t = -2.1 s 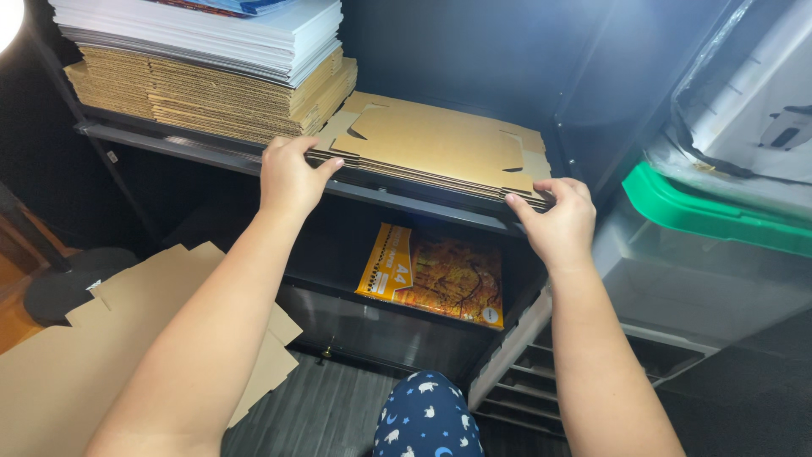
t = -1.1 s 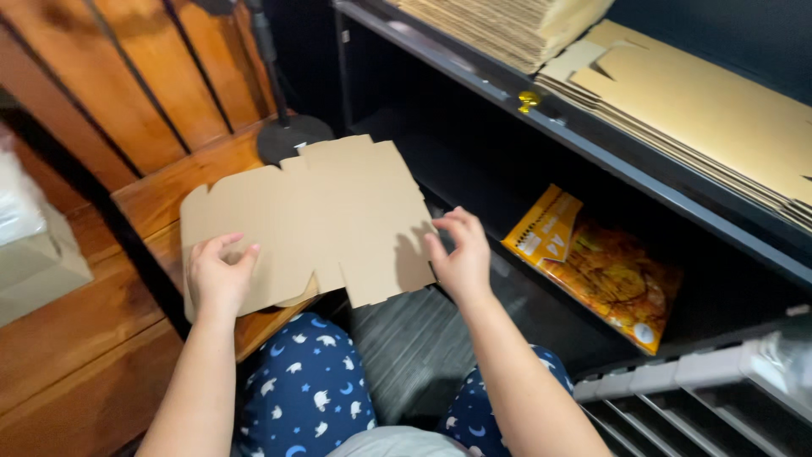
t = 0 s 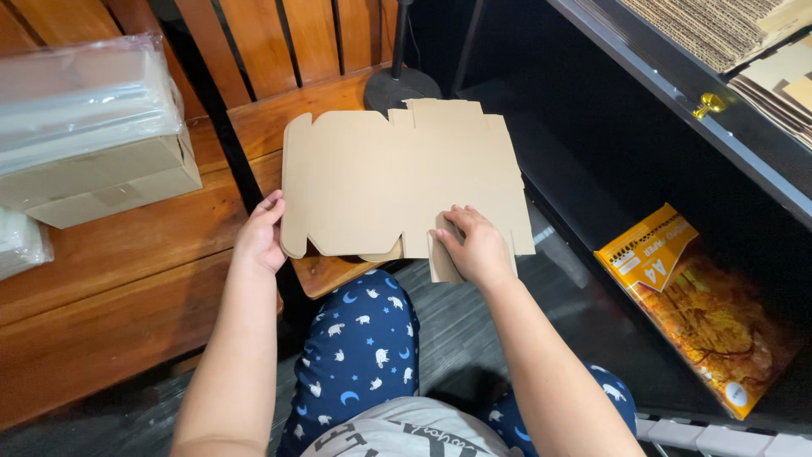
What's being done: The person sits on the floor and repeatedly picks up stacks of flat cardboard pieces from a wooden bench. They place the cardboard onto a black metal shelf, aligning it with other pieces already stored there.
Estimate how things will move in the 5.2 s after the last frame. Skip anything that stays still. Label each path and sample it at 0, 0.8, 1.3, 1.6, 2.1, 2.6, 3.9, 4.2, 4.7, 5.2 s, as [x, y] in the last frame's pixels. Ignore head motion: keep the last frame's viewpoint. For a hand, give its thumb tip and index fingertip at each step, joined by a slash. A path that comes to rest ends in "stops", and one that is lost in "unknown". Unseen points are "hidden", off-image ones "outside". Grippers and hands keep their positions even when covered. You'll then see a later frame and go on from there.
flat die-cut cardboard box blank: [403, 184] [404, 183] [404, 185] [410, 183] [452, 164] [505, 175] [505, 188] [513, 185] [550, 165] [584, 105]
left hand: [283, 200]/[282, 194] [282, 195]/[280, 189] [281, 193]/[279, 187] [283, 173]/[290, 172] [436, 197]/[430, 177] [458, 211]/[445, 189] [455, 193]/[428, 163] [454, 196]/[439, 170] [454, 188]/[447, 164] [398, 113]/[437, 136]
right hand: [439, 233]/[446, 216] [437, 233]/[446, 216] [437, 236]/[446, 216] [438, 239]/[447, 218] [440, 243]/[450, 221] [447, 247]/[456, 232] [535, 244]/[552, 231] [551, 240]/[586, 227] [546, 230]/[555, 221] [580, 231]/[585, 221]

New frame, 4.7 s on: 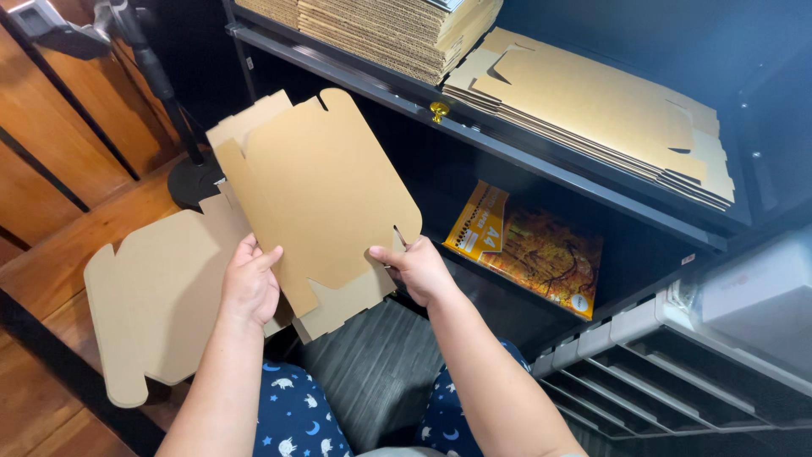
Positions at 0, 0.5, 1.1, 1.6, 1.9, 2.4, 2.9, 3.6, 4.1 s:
flat die-cut cardboard box blank: [320, 203] [284, 159] [292, 254] [287, 258] [286, 256] [282, 250] [276, 232] [428, 152] [626, 107]
left hand: [279, 245]/[265, 226] [160, 208]/[235, 207] [211, 284]/[198, 273] [220, 292]/[194, 285] [224, 292]/[199, 281] [217, 289]/[202, 272] [206, 289]/[181, 266] [304, 224]/[274, 196] [475, 131]/[454, 105]
right hand: [365, 251]/[373, 239] [385, 242]/[384, 232] [378, 255]/[376, 235] [379, 261]/[402, 246] [383, 262]/[400, 252] [380, 254]/[385, 250] [379, 242]/[390, 226] [577, 206]/[603, 182] [755, 167]/[771, 146]

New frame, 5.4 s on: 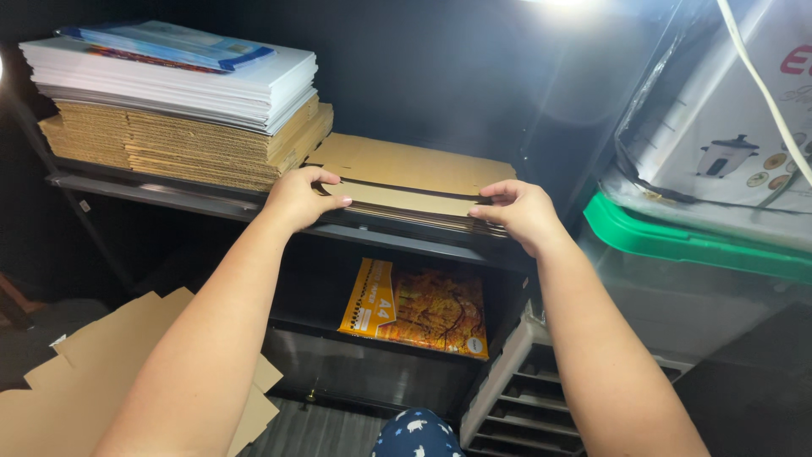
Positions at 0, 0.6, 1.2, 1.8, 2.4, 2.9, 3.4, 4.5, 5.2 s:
flat die-cut cardboard box blank: [412, 175] [411, 173] [411, 174] [408, 172] [287, 201] stops
flat die-cut cardboard box blank: [108, 381] [108, 381] [108, 381] [108, 381] [108, 381] [108, 381] outside outside outside
left hand: [349, 205]/[338, 183] [346, 203]/[337, 187] [343, 201]/[338, 188] [336, 199]/[329, 175] [175, 344]/[130, 325] outside outside outside outside
right hand: [472, 215]/[485, 194] [464, 224]/[473, 211] [468, 222]/[475, 214] [472, 216]/[479, 203] [358, 258]/[357, 247] [198, 401]/[197, 392] outside/[107, 451] outside/[106, 450] outside/[104, 429]

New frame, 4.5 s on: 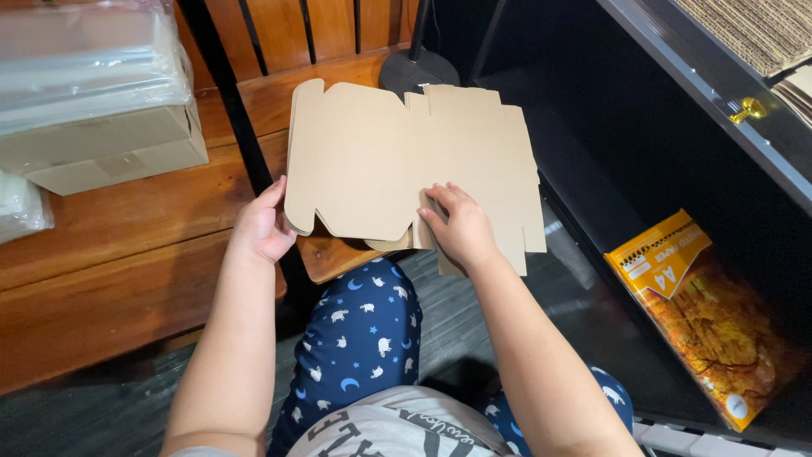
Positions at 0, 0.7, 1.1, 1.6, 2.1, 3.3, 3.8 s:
flat die-cut cardboard box blank: [412, 165] [435, 164] [476, 153] [511, 171] [504, 183] [477, 159] [476, 164]
left hand: [287, 174]/[292, 177] [338, 158]/[327, 137] [461, 173]/[449, 135] [460, 203]/[451, 168] [468, 187]/[440, 158] [388, 158]/[367, 145] [375, 174]/[337, 142]
right hand: [424, 212]/[429, 194] [432, 203]/[441, 181] [563, 179]/[538, 166] [594, 209]/[586, 203] [554, 229]/[576, 217] [539, 230]/[551, 223] [542, 227]/[564, 212]

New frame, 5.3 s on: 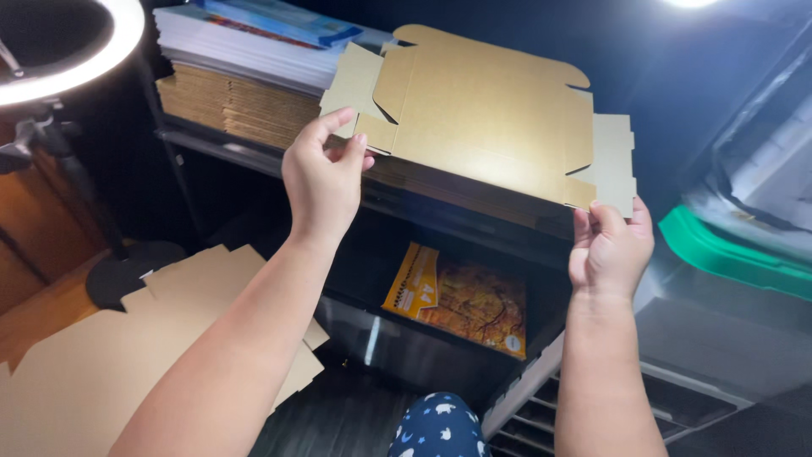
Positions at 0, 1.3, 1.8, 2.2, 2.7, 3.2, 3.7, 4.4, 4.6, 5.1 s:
flat die-cut cardboard box blank: [482, 117] [479, 161] [480, 165] stops
left hand: [358, 139]/[350, 112] [400, 168]/[379, 146] [401, 173]/[381, 155] [400, 164]/[366, 141] [428, 179]/[430, 172] [428, 183]/[427, 177] [450, 206]/[438, 180] stops
right hand: [595, 201]/[620, 188] [567, 211]/[575, 193] [570, 214]/[579, 201] [566, 211]/[586, 191] [518, 209]/[520, 200] [518, 211]/[517, 204] [513, 214]/[519, 210] [505, 219]/[519, 215] stops

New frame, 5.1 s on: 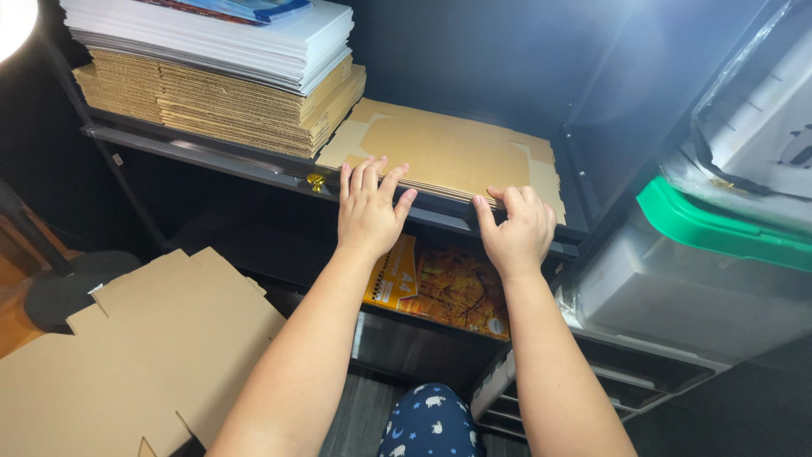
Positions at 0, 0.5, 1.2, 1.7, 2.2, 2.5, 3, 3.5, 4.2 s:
left hand: [416, 193]/[404, 169] [415, 193]/[403, 170] [415, 193]/[403, 169] [416, 194]/[403, 169] [415, 193]/[403, 169] [416, 194]/[403, 169] [416, 193]/[405, 168] [382, 283]/[374, 244] outside
right hand: [477, 201]/[491, 197] [478, 201]/[492, 197] [477, 200]/[491, 196] [478, 201]/[491, 196] [477, 201]/[491, 197] [476, 201]/[490, 197] [477, 201]/[492, 197] [478, 204]/[493, 198] [266, 294]/[265, 290]

